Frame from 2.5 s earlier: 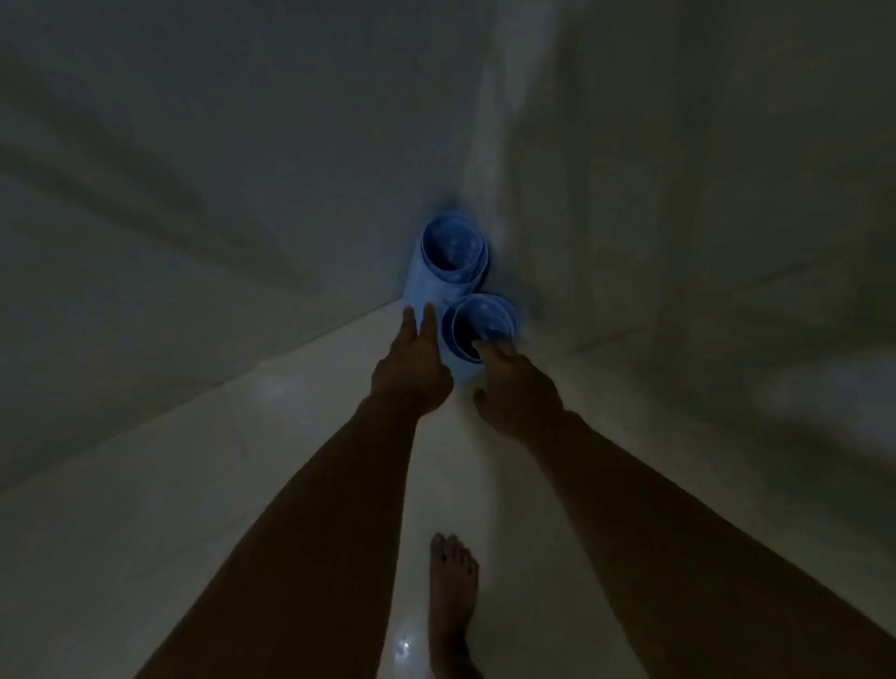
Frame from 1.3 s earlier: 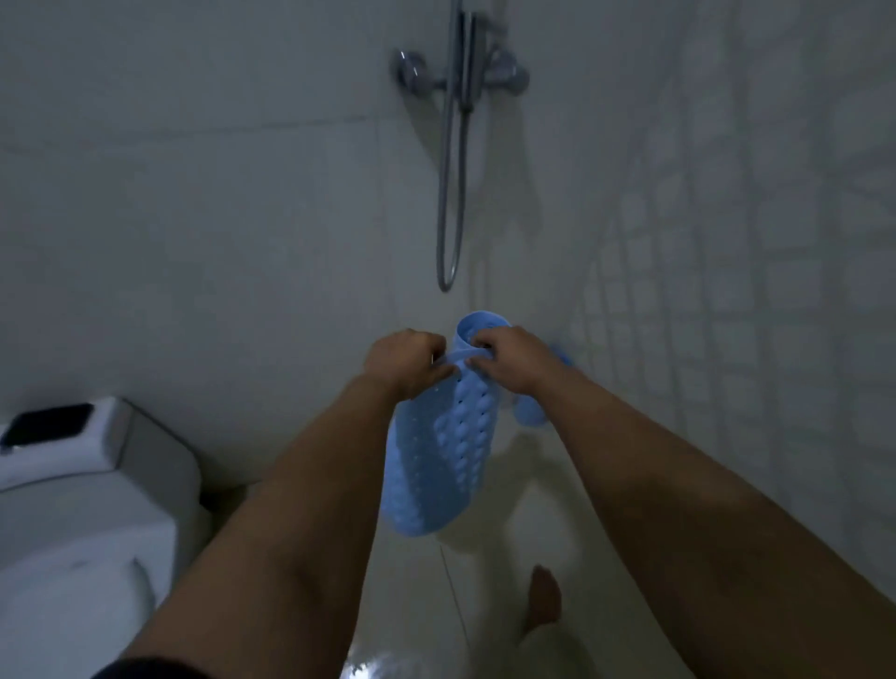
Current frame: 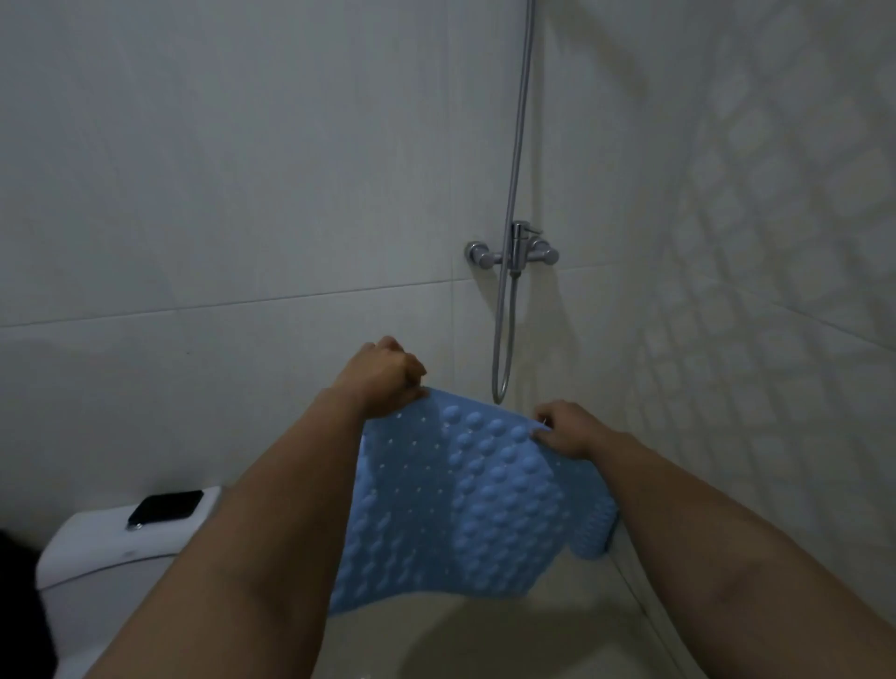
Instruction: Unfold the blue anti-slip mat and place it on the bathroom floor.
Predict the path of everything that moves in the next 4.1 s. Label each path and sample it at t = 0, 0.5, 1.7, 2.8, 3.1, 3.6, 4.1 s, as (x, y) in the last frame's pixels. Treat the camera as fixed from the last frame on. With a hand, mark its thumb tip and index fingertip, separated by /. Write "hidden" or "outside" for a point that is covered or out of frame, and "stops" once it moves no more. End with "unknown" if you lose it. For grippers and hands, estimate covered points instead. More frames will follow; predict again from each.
blue anti-slip mat: (448, 497) (458, 520) (488, 669) (474, 662) stops
left hand: (426, 388)/(416, 382) (415, 445)/(400, 439) (424, 605)/(423, 586) outside outside/(421, 656) (436, 665)/(418, 641) (431, 658)/(415, 630)
right hand: (534, 437)/(542, 438) (573, 497)/(577, 500) (526, 577)/(525, 562) outside (455, 668)/(471, 638) (447, 649)/(466, 622) (444, 639)/(463, 611)

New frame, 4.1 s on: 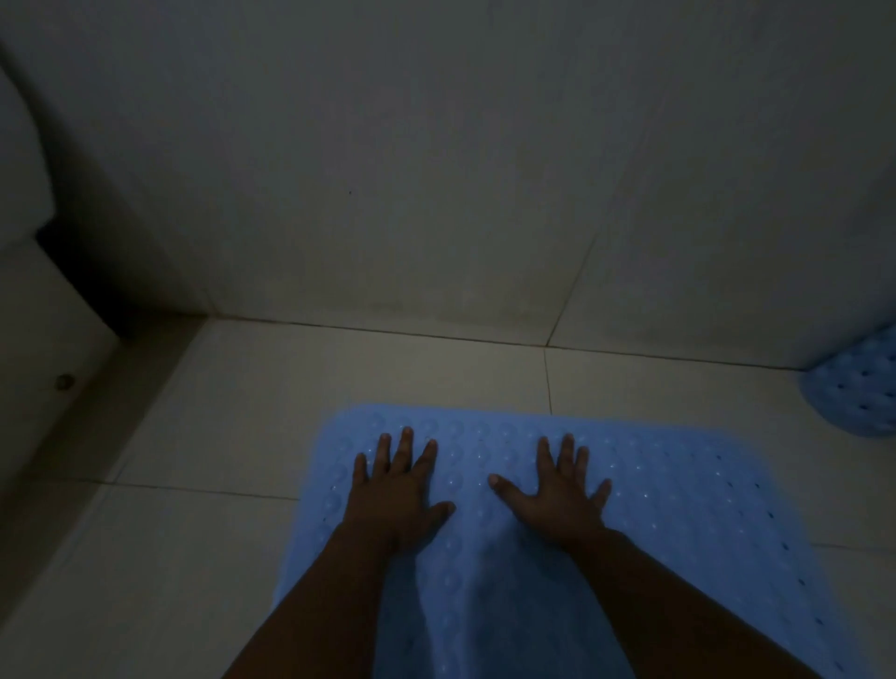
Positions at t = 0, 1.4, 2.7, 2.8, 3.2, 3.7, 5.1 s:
left hand: (453, 501)/(429, 436) (416, 456)/(380, 414) (341, 427)/(335, 400) (334, 430)/(330, 400) (407, 428)/(399, 388) (505, 480)/(467, 431) (438, 432)/(421, 405)
right hand: (492, 475)/(545, 436) (457, 416)/(459, 404) (356, 483)/(397, 423) (356, 489)/(395, 424) (467, 413)/(478, 390) (520, 421)/(519, 404) (456, 479)/(485, 427)

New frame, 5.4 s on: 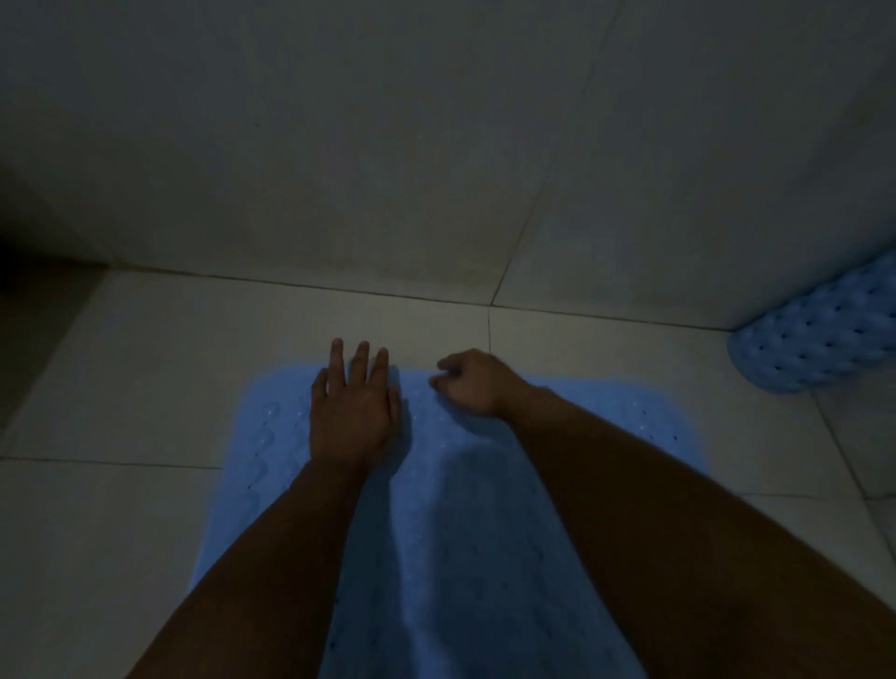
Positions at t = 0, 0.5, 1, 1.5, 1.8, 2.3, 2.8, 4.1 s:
left hand: (393, 384)/(378, 349) (543, 442)/(523, 393) (550, 449)/(519, 397) (552, 444)/(518, 396) (555, 442)/(521, 394) (554, 437)/(522, 391) (519, 410)/(512, 371) (666, 466)/(636, 407)
right hand: (429, 379)/(440, 364) (555, 376)/(555, 364) (547, 382)/(547, 379) (553, 396)/(556, 386) (573, 397)/(573, 393) (577, 390)/(573, 385) (532, 429)/(549, 392) (674, 404)/(670, 395)

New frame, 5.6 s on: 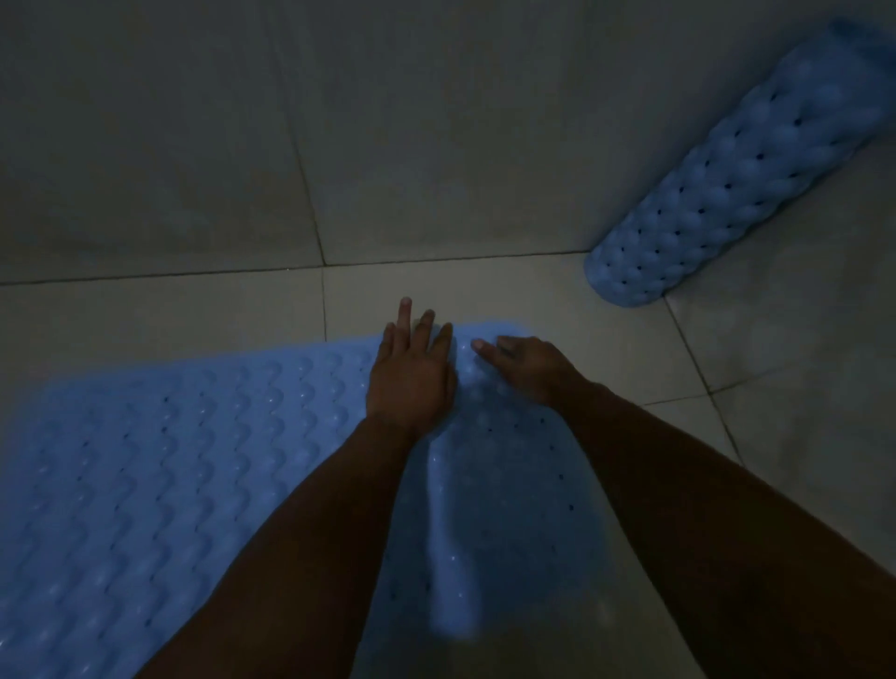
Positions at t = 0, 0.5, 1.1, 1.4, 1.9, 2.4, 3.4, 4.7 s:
left hand: (451, 363)/(442, 321) (432, 397)/(428, 357) (490, 425)/(478, 379) (514, 450)/(481, 394) (444, 405)/(448, 361) (334, 433)/(336, 391) (419, 465)/(391, 405) (224, 472)/(218, 431)
right hand: (473, 345)/(494, 359) (467, 428)/(493, 380) (509, 366)/(514, 358) (500, 369)/(506, 374) (472, 363)/(475, 369) (365, 461)/(408, 398) (402, 375)/(411, 376) (260, 494)/(310, 421)

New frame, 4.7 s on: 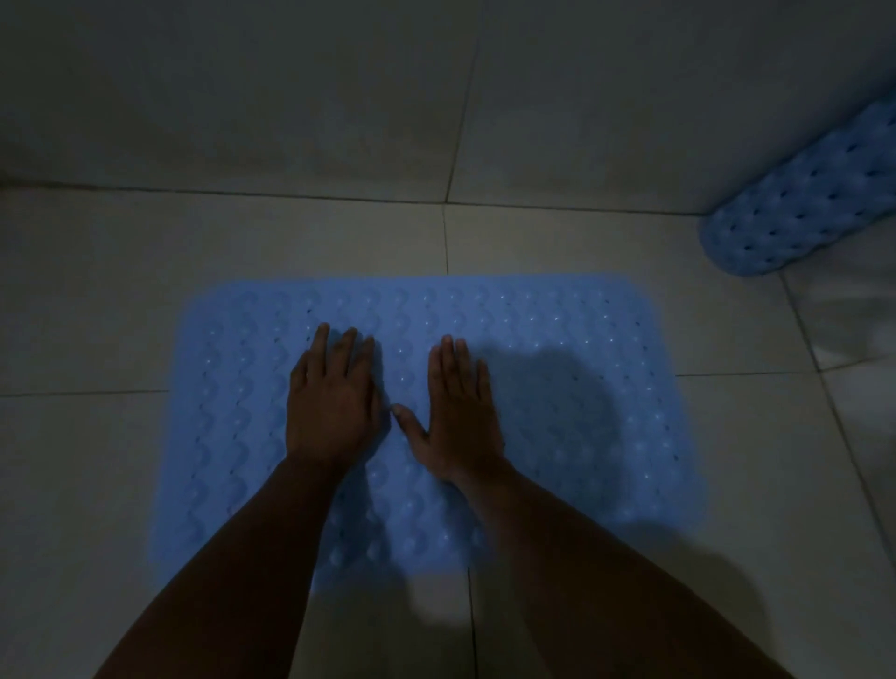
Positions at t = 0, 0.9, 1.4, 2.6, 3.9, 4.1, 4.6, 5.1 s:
left hand: (372, 381)/(360, 345) (451, 390)/(414, 340) (462, 402)/(418, 338) (249, 363)/(249, 336) (292, 355)/(290, 334) (184, 356)/(192, 346) (140, 383)/(142, 364) (201, 372)/(202, 345)
right hand: (399, 406)/(441, 348) (458, 332)/(455, 326) (455, 320)/(453, 316) (293, 413)/(334, 357) (319, 310)/(309, 304) (242, 347)/(242, 327) (187, 434)/(239, 360) (223, 328)/(244, 312)

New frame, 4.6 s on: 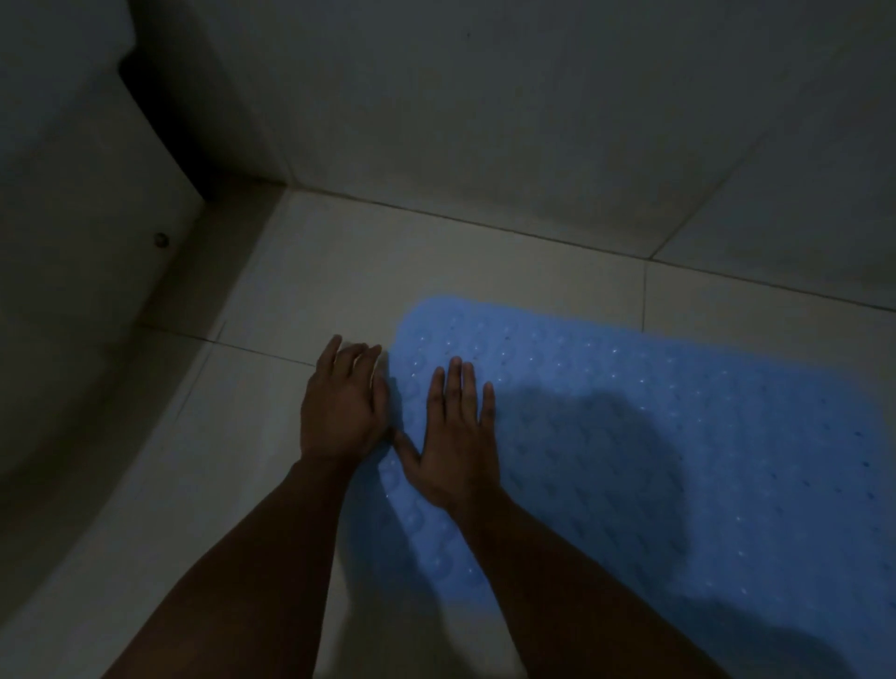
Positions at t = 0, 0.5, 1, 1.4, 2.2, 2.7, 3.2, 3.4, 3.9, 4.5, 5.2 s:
left hand: (376, 374)/(370, 355) (425, 377)/(418, 351) (467, 414)/(441, 359) (481, 412)/(444, 354) (469, 456)/(440, 396) (433, 419)/(425, 409) (416, 427)/(409, 388) (412, 423)/(404, 384) (438, 412)/(435, 375) (565, 487)/(542, 421) (534, 433)/(518, 422)
right hand: (399, 427)/(446, 371) (454, 344)/(461, 331) (480, 358)/(478, 366) (496, 364)/(496, 378) (518, 376)/(515, 390) (479, 402)/(480, 395) (431, 468)/(468, 413) (429, 466)/(467, 412) (489, 402)/(488, 392) (586, 395)/(577, 388) (570, 423)/(574, 417)

